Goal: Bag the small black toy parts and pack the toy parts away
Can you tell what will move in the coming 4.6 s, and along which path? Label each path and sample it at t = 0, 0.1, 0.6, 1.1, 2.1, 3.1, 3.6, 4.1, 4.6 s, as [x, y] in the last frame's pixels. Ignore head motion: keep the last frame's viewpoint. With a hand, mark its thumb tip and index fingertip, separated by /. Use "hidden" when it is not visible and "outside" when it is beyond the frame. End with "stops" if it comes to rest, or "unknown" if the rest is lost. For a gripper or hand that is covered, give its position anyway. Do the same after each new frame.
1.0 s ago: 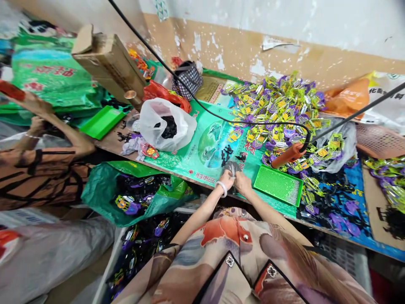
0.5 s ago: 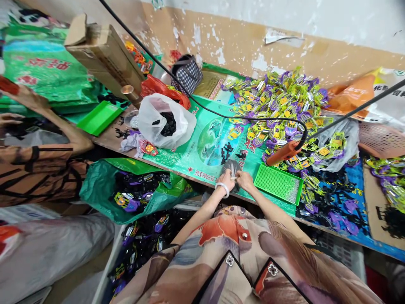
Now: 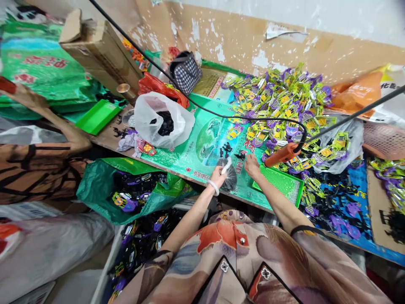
small clear bag of dark parts: [228, 175] [227, 175] [228, 177] [234, 167] [234, 166] [235, 166] [227, 169] [230, 166] [234, 165]
small black toy piece: [240, 155] [240, 155] [246, 160] [251, 165] hidden hidden hidden hidden hidden
left hand: [227, 176]/[226, 170] [227, 179]/[226, 173] [230, 169]/[230, 174] [236, 160]/[232, 156] [222, 157]/[223, 161] [225, 168]/[222, 177] [213, 170]/[215, 178] unknown
right hand: [247, 161]/[245, 156] [239, 157]/[240, 149] [235, 154]/[233, 155] [249, 160]/[250, 162] [248, 191]/[247, 185] [228, 196]/[231, 195] [231, 163]/[236, 163] [222, 163]/[227, 164] [238, 166]/[243, 167]

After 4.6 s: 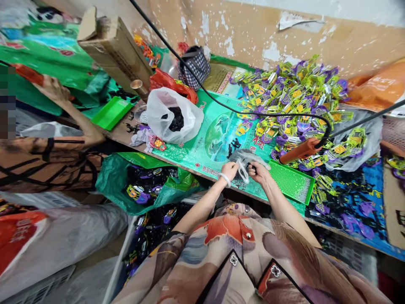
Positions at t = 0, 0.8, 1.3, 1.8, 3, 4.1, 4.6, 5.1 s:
small clear bag of dark parts: [244, 161] [241, 163] [243, 163] [244, 163] [240, 170] [247, 178] [235, 171] [236, 176]
left hand: [238, 165]/[238, 172] [230, 174]/[230, 170] [236, 164]/[236, 167] [229, 161]/[231, 166] [237, 148]/[242, 148] [265, 195]/[272, 185] unknown
right hand: [248, 162]/[253, 163] [242, 169]/[246, 167] [245, 173]/[248, 173] unknown

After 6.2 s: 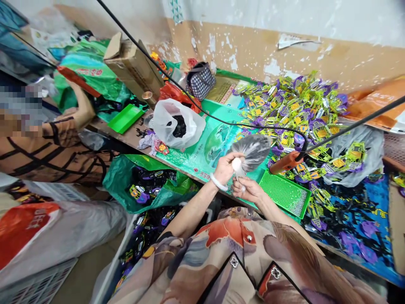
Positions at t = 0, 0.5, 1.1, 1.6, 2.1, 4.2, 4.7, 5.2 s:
small clear bag of dark parts: [250, 154] [247, 184] [230, 165] [240, 184] [237, 173] [189, 126] [193, 127] [187, 124]
clear plastic tub: hidden hidden hidden hidden hidden hidden [158, 55] [216, 111]
left hand: [244, 161]/[245, 159] [239, 184]/[242, 183] [225, 169]/[224, 163] [241, 181]/[238, 179] [242, 178]/[240, 177] [207, 140]/[201, 134] [208, 143]/[201, 134] [193, 132]/[194, 130]
right hand: [236, 178]/[234, 183] [237, 166]/[238, 172] [232, 172]/[225, 170] [240, 185]/[235, 182] [242, 176]/[240, 175] unknown

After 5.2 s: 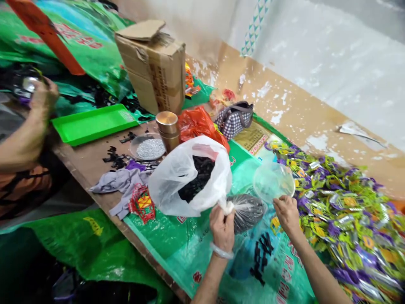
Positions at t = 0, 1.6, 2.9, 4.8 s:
small clear bag of dark parts: [244, 212] [263, 130] [260, 130] [260, 130]
clear plastic tub: [273, 183] [263, 131] [260, 131] [260, 131]
bunch of small black toy parts: [261, 256] [261, 256] [261, 256] [273, 293]
yellow and purple toy shell: hidden hidden [298, 224] [302, 237]
left hand: [232, 210]/[232, 204] [230, 217]/[220, 210] [234, 218]/[221, 211] [280, 303]/[272, 283]
right hand: [275, 202]/[272, 201] [263, 136]/[264, 135] [330, 226]/[329, 231] [313, 273]/[313, 258]

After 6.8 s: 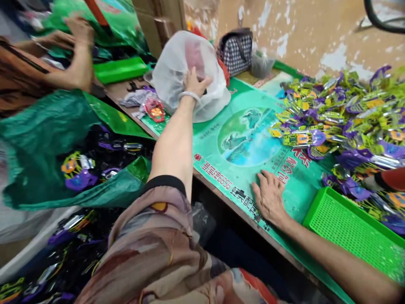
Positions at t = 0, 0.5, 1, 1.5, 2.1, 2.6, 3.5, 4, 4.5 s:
left hand: [207, 72]/[194, 65] [211, 134]/[208, 131] [219, 163]/[218, 159] [216, 160]/[215, 158] [220, 161]/[218, 157] [225, 191]/[226, 182] [180, 303]/[183, 287] outside/[188, 291] outside
right hand: [254, 183]/[256, 175] [249, 192]/[248, 182] [233, 180]/[228, 180] [191, 113]/[189, 105] [352, 277]/[343, 260] outside/[357, 302] [399, 297]/[384, 286] unknown

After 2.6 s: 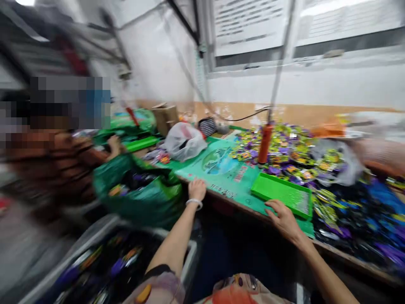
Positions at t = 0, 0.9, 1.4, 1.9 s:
left hand: [205, 186]/[206, 184] [181, 278]/[183, 274] [187, 291]/[188, 285] outside
right hand: [268, 210]/[264, 207] [294, 209]/[294, 211] unknown

